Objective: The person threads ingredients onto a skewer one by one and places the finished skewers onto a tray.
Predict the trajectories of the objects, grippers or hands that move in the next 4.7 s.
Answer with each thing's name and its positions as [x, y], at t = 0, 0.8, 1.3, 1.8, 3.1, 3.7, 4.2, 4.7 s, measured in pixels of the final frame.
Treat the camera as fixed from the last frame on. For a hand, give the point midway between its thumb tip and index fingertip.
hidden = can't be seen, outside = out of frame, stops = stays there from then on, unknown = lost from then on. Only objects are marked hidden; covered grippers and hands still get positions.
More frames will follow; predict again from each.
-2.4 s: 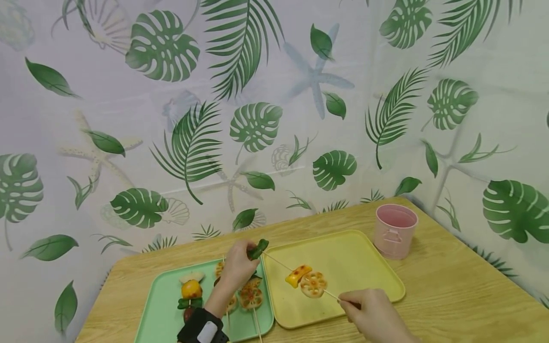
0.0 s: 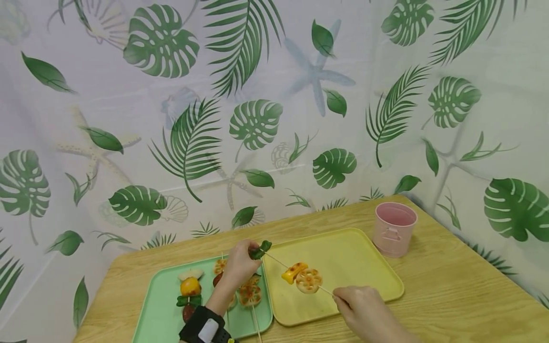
skewer with lotus root, yellow piece and green pepper: [302, 277] [297, 276] [296, 279] [295, 281] [290, 280] [288, 277] [284, 276] [283, 276]
right hand: [342, 292] [333, 291] [331, 294] [331, 298] [328, 296] [323, 293] [318, 290] [313, 288]

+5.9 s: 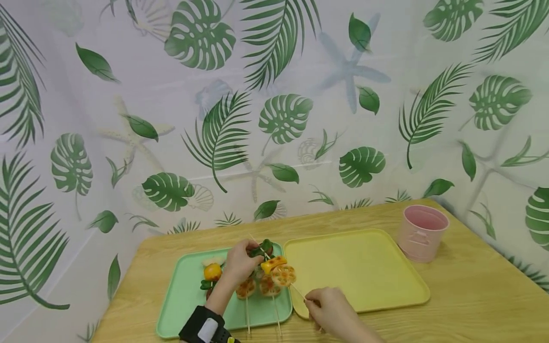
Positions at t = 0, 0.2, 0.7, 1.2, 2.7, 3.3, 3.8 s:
skewer with lotus root, yellow piece and green pepper: [279, 272] [268, 276] [237, 271] [196, 277] [181, 288] stops
left hand: [271, 246] [263, 246] [231, 247] [212, 279] [195, 285] [219, 307] unknown
right hand: [308, 294] [292, 303] [257, 298] [214, 304] [237, 301] [250, 311] unknown

